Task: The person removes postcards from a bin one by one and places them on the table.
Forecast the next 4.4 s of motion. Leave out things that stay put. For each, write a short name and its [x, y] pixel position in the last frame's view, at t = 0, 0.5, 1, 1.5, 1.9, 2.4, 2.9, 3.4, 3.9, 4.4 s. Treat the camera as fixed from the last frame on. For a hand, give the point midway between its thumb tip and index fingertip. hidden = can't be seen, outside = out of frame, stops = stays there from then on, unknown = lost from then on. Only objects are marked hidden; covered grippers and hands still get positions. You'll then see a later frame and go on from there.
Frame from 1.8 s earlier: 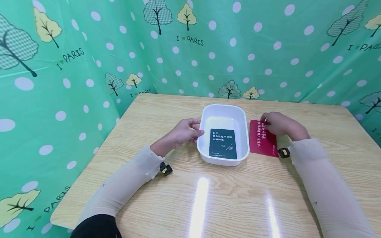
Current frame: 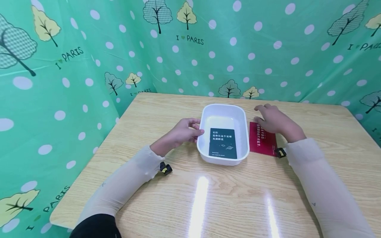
dark teal postcard with planet drawings: [223, 143] [223, 143] [223, 143] [223, 143] [223, 143] [223, 143] [223, 142] [223, 140] [222, 139] [224, 136]
right hand: [254, 114] [236, 115] [225, 125] [219, 134] [219, 140] [218, 139] [218, 138] [219, 133] [221, 125] [227, 117]

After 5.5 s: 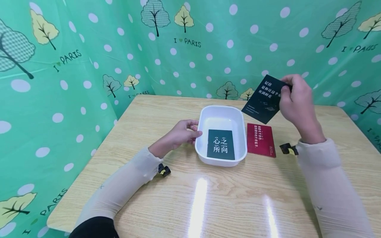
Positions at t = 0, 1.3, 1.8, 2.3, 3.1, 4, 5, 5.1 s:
dark teal postcard with planet drawings: [266, 99] [261, 135] [262, 138] stops
right hand: [284, 81] [262, 119] [261, 124] [258, 127] [256, 123] [226, 122] [219, 138] [219, 139]

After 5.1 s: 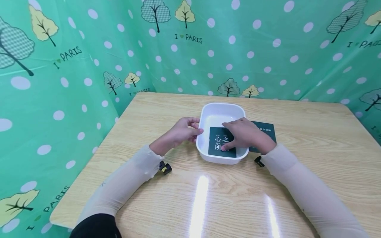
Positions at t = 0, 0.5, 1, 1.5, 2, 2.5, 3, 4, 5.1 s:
dark green postcard with four large characters: [222, 142] [222, 141] [222, 140] [221, 140] [220, 138] [221, 135] [226, 126] [261, 96] [264, 129]
right hand: [220, 137] [219, 136] [220, 135] [220, 134] [220, 130] [222, 122] [229, 111] [274, 82] [267, 111]

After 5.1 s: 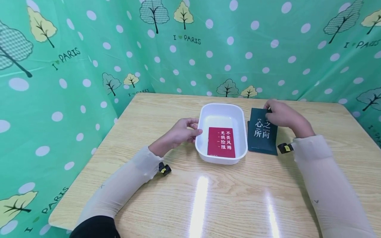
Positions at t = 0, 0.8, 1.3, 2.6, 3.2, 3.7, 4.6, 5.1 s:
dark green postcard with four large characters: [263, 130] [262, 136] stops
right hand: [265, 111] [263, 123] [262, 124] [258, 119] [235, 115] [224, 124] [220, 138] [220, 137]

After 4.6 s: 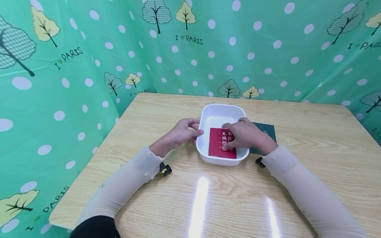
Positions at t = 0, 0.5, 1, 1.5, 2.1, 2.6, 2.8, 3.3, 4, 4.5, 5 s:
red postcard with eight large characters: [223, 143] [223, 142] [222, 141] [222, 140] [223, 137] [226, 129] [231, 119] [252, 99] [272, 103] [269, 124] [264, 133]
right hand: [221, 139] [222, 138] [221, 135] [221, 133] [224, 125] [231, 114] [238, 105] [267, 84] [288, 88] [275, 106] [266, 118]

